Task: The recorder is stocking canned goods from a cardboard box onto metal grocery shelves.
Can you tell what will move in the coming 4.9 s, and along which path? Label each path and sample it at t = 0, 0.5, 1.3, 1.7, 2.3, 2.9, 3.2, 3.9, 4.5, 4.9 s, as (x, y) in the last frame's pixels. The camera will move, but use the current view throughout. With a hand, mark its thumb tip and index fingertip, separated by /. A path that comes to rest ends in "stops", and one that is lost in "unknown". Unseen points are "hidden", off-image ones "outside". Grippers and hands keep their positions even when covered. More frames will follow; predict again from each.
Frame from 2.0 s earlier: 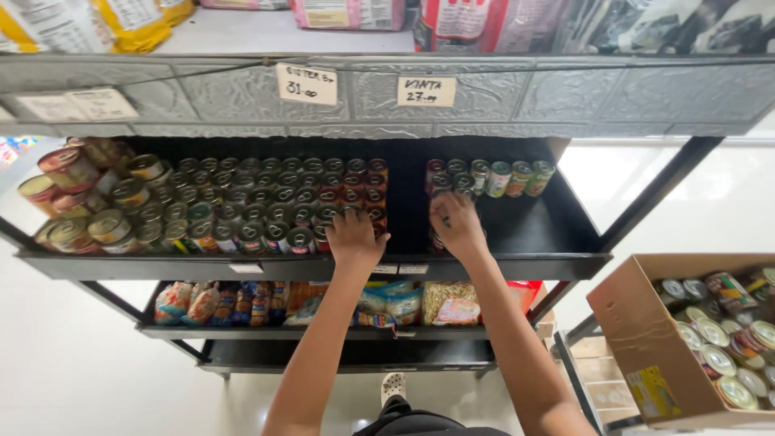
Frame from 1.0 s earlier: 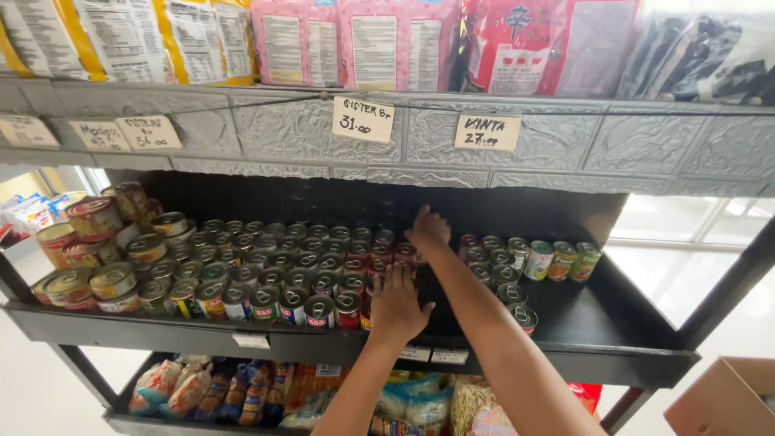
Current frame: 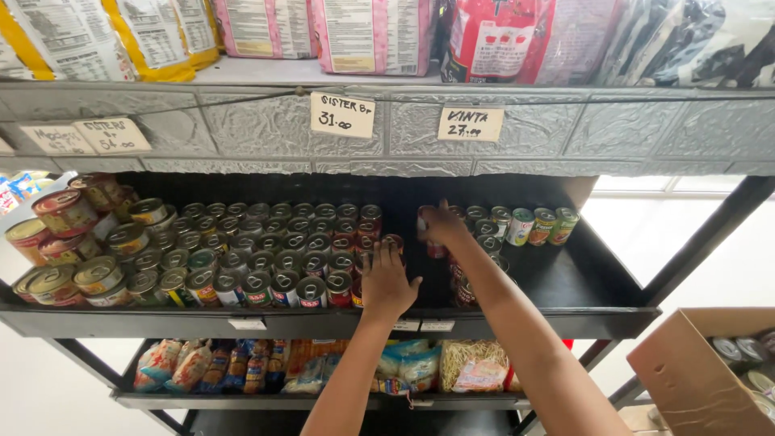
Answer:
red and yellow Mega can: hidden hidden (363, 295) (390, 284) (444, 295) stops
small red can: (371, 214) (371, 214) (371, 214) (371, 214) (371, 214) (371, 214) (379, 218) (397, 227) (389, 216) (389, 216)
left hand: (419, 279)/(390, 241) (415, 277)/(390, 239) (413, 275)/(405, 246) (449, 282)/(430, 244) (430, 308)/(414, 263) (400, 292)/(372, 269) (382, 300)/(360, 271) (417, 288)/(403, 265) (411, 294)/(403, 263) (412, 284)/(407, 267)
right hand: (419, 240)/(422, 222) (415, 232)/(411, 229) (424, 253)/(423, 236) (429, 211)/(430, 204) (417, 228)/(421, 199) (393, 237)/(389, 232) (384, 223)/(365, 213) (401, 239)/(392, 222) (419, 297)/(424, 280) (421, 293)/(425, 276)

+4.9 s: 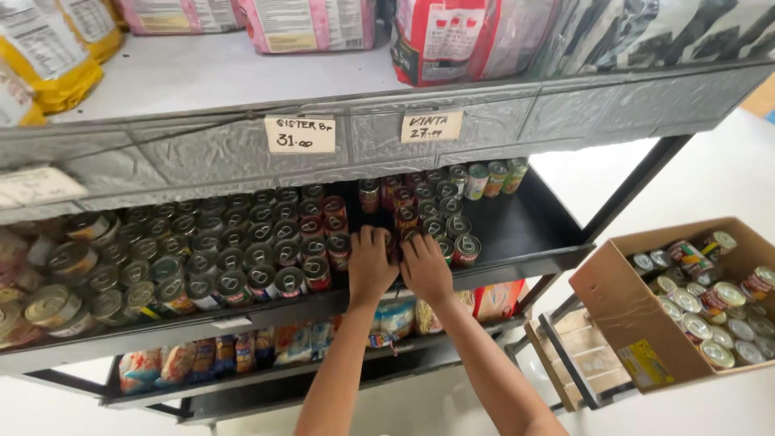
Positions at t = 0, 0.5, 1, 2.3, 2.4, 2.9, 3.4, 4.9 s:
small red can: (369, 195) (369, 195) hidden (383, 208) (381, 211) (380, 202) (379, 192) (379, 192)
red can with yellow lettering: hidden hidden hidden (348, 251) (348, 251) hidden hidden (381, 263)
left hand: (390, 253)/(383, 236) (378, 217)/(376, 213) (363, 191)/(356, 175) (337, 218)/(331, 202) (329, 217)/(323, 203) (372, 242)/(342, 205) (362, 228)/(358, 205) (384, 231)/(367, 204)
right hand: (402, 261)/(404, 243) (408, 222)/(407, 215) (390, 183)/(400, 166) (388, 198)/(369, 177) (377, 203)/(359, 175) (342, 186)/(344, 165) (385, 224)/(375, 206) (462, 179)/(457, 191)

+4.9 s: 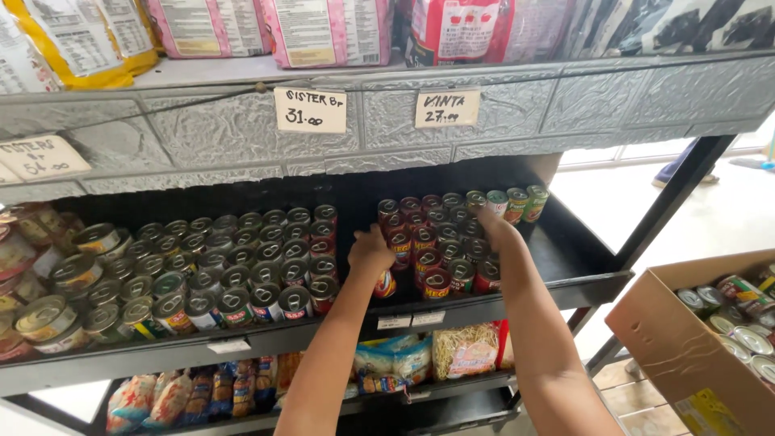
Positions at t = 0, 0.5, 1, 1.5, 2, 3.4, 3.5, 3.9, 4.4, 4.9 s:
red can with yellow lettering: (383, 281) (395, 253) (372, 271) stops
small red can: hidden (396, 279) (397, 277) (403, 295) stops
small red can: (325, 216) (325, 216) (325, 216) (325, 216) (325, 216) (364, 222) stops
small red can: (322, 249) (322, 249) (322, 249) (322, 249) hidden hidden hidden (357, 258) (377, 259) (377, 259)
small red can: (322, 269) (322, 269) (322, 269) (322, 269) hidden hidden hidden hidden hidden (322, 285)
small red can: (323, 293) (323, 293) (323, 293) (323, 293) (323, 293) (323, 293) (323, 293) (326, 302) (329, 312) (338, 308)
left hand: (390, 251)/(374, 225) (407, 266)/(378, 230) (414, 293)/(377, 255) (367, 327)/(366, 312) (330, 293)/(317, 269) (335, 253)/(312, 230) (335, 246)/(318, 222) (370, 263)/(347, 215) (330, 257)/(324, 243) (332, 288)/(325, 268)
right hand: (474, 207)/(470, 219) (410, 240)/(405, 231) (397, 263)/(398, 254) (395, 324)/(388, 307) (335, 225)/(339, 214) (362, 232)/(354, 213) (365, 227)/(359, 205) (390, 226)/(394, 219) (325, 293)/(331, 283) (331, 312)/(344, 288)

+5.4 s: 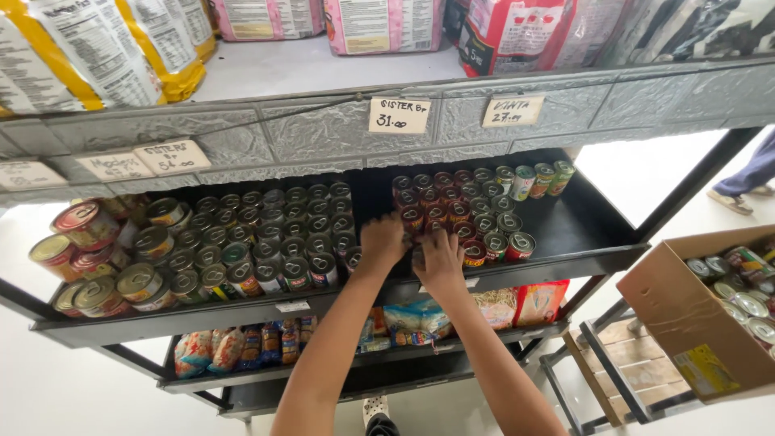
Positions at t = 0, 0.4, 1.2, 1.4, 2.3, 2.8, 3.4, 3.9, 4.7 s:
blue and green 555 tuna can: hidden hidden hidden hidden hidden hidden hidden outside (760, 295)
blue and white tuna can: hidden hidden hidden hidden hidden hidden hidden (765, 331) outside
small red can: (402, 233) (426, 219) stops
small red can: (421, 258) (409, 247) stops
left hand: (407, 245)/(393, 221) (423, 232)/(403, 225) (438, 239)/(411, 218) (458, 257)/(410, 217) (451, 279)/(450, 251) (499, 293)/(499, 277) (657, 331)/(673, 319) (746, 326)/outside (760, 309)/(756, 280)
right hand: (416, 261)/(422, 238) (515, 227)/(525, 214) (514, 233)/(529, 227) (491, 258)/(524, 232) (457, 257)/(467, 220) (501, 292)/(502, 269) (743, 350)/(738, 336) (749, 346)/outside outside

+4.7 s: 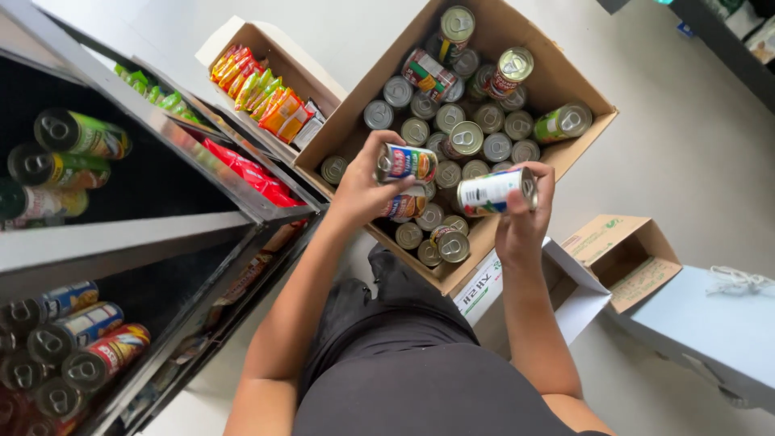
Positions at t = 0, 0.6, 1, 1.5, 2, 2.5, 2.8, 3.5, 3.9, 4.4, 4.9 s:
blue and green 555 tuna can: (408, 163) (241, 330) outside outside outside outside outside outside outside outside outside
blue and orange 555 tuna can: (404, 203) (219, 412) outside outside outside outside outside outside outside outside outside
blue and white tuna can: (496, 193) (322, 300) outside outside outside outside outside outside outside outside outside
left hand: (412, 185)/(399, 143) (236, 349)/(227, 304) outside outside outside outside outside outside outside outside outside
right hand: (508, 190)/(516, 167) (346, 259)/(317, 243) outside outside outside outside outside outside outside outside outside

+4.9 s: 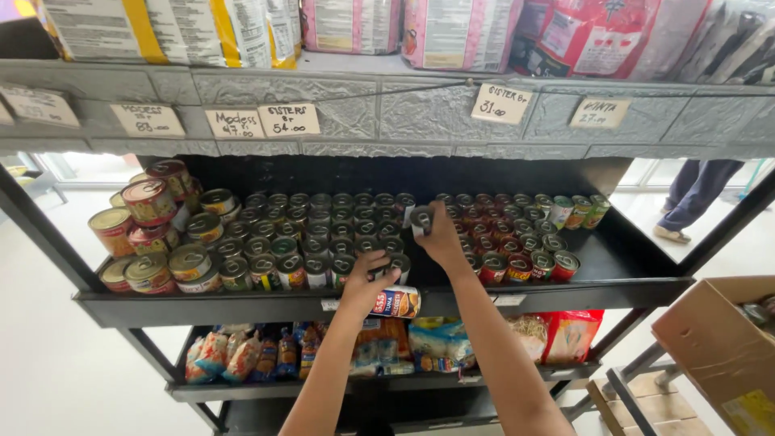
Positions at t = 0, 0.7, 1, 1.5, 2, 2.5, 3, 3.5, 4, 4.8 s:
blue and orange 555 tuna can: (396, 303) (398, 285) (423, 227) (419, 237) (415, 231) (415, 231) hidden hidden hidden hidden
left hand: (397, 272)/(382, 253) (393, 256)/(381, 250) (405, 233)/(397, 231) (414, 281)/(415, 266) (435, 329)/(434, 314) (584, 408)/(590, 389) (685, 363)/(698, 350) outside (771, 300)/outside (764, 313)/(767, 308)
right hand: (414, 238)/(425, 207) (402, 263)/(395, 239) (417, 242)/(434, 222) (412, 247)/(430, 227) (448, 314)/(443, 293) (586, 422)/(579, 408) (720, 389)/(711, 377) outside (740, 360)/(733, 326) (723, 365)/(710, 341)

